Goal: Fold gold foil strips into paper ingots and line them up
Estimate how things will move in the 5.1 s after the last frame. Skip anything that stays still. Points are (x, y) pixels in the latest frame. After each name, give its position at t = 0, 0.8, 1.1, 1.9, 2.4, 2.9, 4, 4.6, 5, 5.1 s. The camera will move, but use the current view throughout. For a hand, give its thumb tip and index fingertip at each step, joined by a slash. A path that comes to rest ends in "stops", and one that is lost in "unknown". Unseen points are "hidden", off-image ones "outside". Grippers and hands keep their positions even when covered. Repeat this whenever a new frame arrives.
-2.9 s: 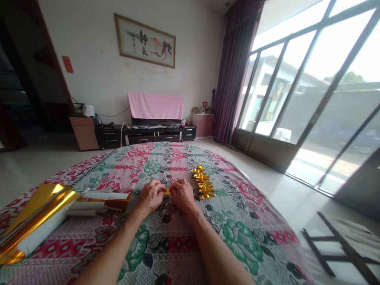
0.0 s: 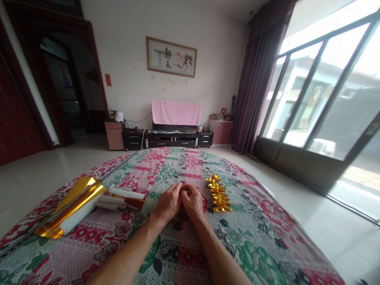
left hand: (181, 192)/(184, 185) (180, 191)/(183, 181) (179, 190)/(182, 186) (173, 186)/(175, 190) (173, 184)/(176, 187) (175, 184)/(178, 186) (174, 189)/(178, 185) stops

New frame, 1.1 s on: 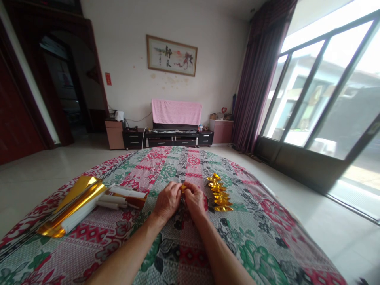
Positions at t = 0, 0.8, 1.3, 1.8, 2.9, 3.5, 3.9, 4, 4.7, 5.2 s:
left hand: (179, 189)/(183, 185) (174, 185)/(176, 189) (174, 183)/(177, 186) (176, 183)/(179, 185) (174, 188)/(179, 184) stops

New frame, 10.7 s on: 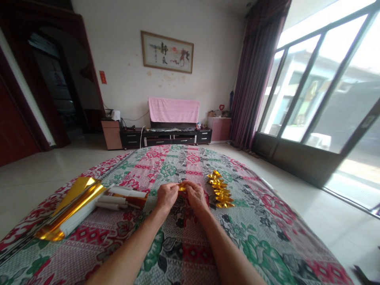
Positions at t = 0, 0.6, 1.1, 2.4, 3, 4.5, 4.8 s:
right hand: (186, 184)/(181, 183) (185, 184)/(180, 183) (185, 184)/(180, 182) (184, 184)/(179, 182) (185, 185)/(183, 180) (190, 186)/(184, 183) (196, 189)/(189, 186)

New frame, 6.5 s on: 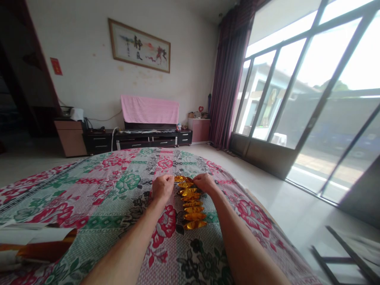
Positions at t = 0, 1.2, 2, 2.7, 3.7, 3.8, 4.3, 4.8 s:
gold foil paper ingot: (179, 179) (182, 179) (183, 180) (188, 185) stops
gold foil paper ingot: (188, 180) (188, 175) (194, 172) (191, 175) stops
left hand: (171, 177)/(174, 182) (175, 175)/(176, 183) (174, 177)/(176, 182) (180, 180)/(181, 186) (180, 175)/(183, 174) stops
right hand: (196, 182)/(192, 182) (196, 177)/(193, 176) (200, 177)/(196, 176) (198, 177)/(194, 176) (197, 177)/(194, 177) (197, 177)/(194, 176) stops

